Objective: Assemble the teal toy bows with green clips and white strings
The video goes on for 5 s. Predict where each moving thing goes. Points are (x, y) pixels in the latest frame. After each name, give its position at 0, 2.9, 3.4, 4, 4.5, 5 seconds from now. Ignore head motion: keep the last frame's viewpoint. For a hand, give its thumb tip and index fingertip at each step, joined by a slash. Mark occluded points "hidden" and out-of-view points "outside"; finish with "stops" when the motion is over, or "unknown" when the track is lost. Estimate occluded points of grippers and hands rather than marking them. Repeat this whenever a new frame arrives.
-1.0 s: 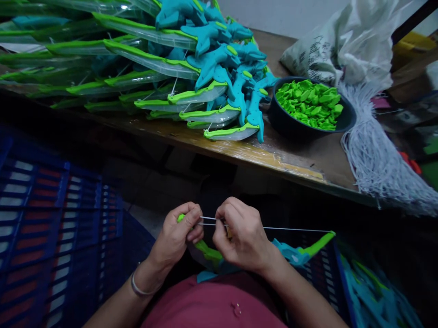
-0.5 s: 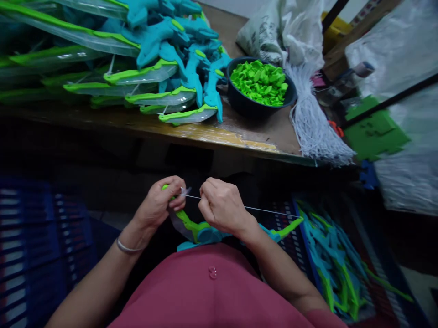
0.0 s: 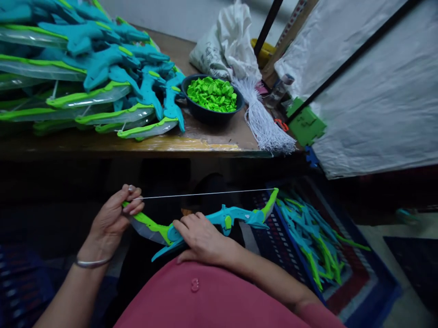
teal toy bow: (219, 219) (149, 56) stops
white bow string: (205, 193) hidden (110, 33) stops
teal toy bow: hidden hidden hidden (62, 63) (113, 106) (151, 136)
green clip: hidden hidden hidden (220, 94) (180, 82) (147, 139)

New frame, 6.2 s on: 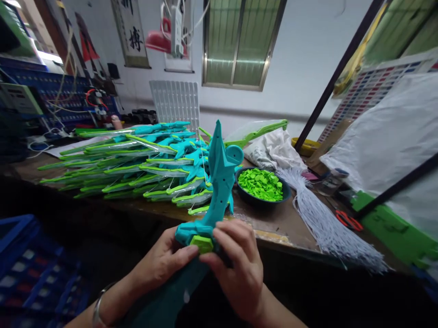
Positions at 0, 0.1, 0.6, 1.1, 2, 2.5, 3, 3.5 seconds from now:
teal toy bow: (202, 237) (199, 237) (210, 245) (214, 244) (228, 260) (215, 250) (204, 241) (193, 233)
green clip: (202, 243) (199, 244) (206, 251) (212, 249) (226, 264) hidden hidden hidden
left hand: (201, 244)/(207, 242) (199, 246)/(205, 244) (209, 256)/(209, 256) (214, 255)/(216, 257) (223, 254)/(229, 257) unknown
right hand: (209, 252)/(214, 231) (204, 251)/(224, 216) (204, 260)/(211, 232) (212, 255)/(217, 235) (229, 267)/(229, 248) (259, 206)/(257, 206) (266, 190)/(269, 190) (251, 184)/(253, 186)

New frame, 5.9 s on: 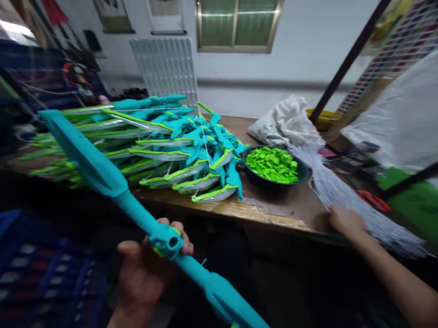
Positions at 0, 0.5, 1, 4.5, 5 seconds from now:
teal toy bow: (166, 241) (112, 247) (150, 260) (138, 278) (228, 301)
green clip: (158, 251) (114, 249) (149, 260) hidden (228, 313)
white bow string: hidden hidden (318, 188) (255, 249) (263, 262)
left hand: (126, 240)/(163, 223) (97, 200)/(139, 232) (168, 231)/(184, 224) unknown

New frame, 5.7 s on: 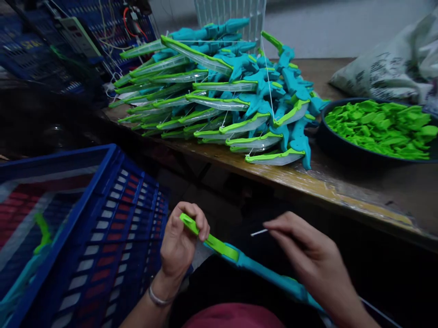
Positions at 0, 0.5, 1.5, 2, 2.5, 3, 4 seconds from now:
teal toy bow: (293, 288) (261, 282) (271, 277) (247, 274) (286, 264) (283, 259) (284, 259)
white bow string: (264, 231) (179, 247) (265, 259) (311, 255) (280, 236) (275, 233) (279, 237)
left hand: (179, 214)/(195, 218) (160, 236)/(179, 246) (174, 216)/(193, 226) (188, 217)/(200, 214) (199, 218)/(200, 223) (200, 214)/(203, 221) (204, 212)/(206, 223)
right hand: (276, 231)/(267, 232) (195, 246)/(182, 250) (192, 236)/(182, 222) (219, 202)/(210, 207) (203, 220)/(201, 227) (204, 220)/(205, 227) (212, 214)/(205, 220)

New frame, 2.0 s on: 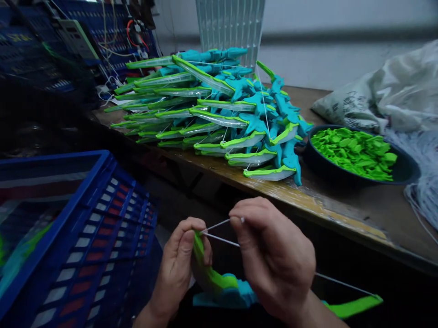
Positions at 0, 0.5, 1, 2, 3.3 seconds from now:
teal toy bow: (253, 296) (291, 284) (289, 279) (288, 279) (291, 283)
white bow string: (318, 275) (284, 255) (279, 252) (283, 256) (282, 256)
left hand: (190, 234)/(202, 231) (201, 235)/(202, 240) (202, 231)/(205, 239) (207, 229)/(208, 241) (209, 225)/(211, 235)
right hand: (231, 222)/(222, 227) (209, 239)/(207, 247) (208, 238)/(209, 245) (216, 231)/(210, 238) (216, 239)/(210, 228)

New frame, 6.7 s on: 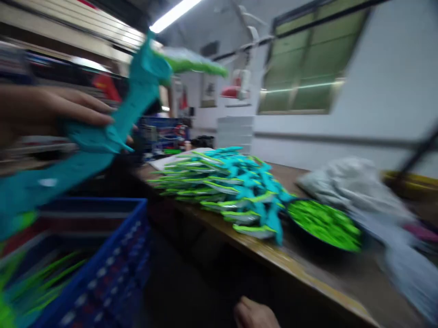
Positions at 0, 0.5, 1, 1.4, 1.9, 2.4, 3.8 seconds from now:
teal toy bow: hidden hidden (221, 268) (221, 289) (226, 290) (233, 292) (221, 291)
green clip: hidden hidden hidden hidden (259, 267) (233, 293) (222, 299)

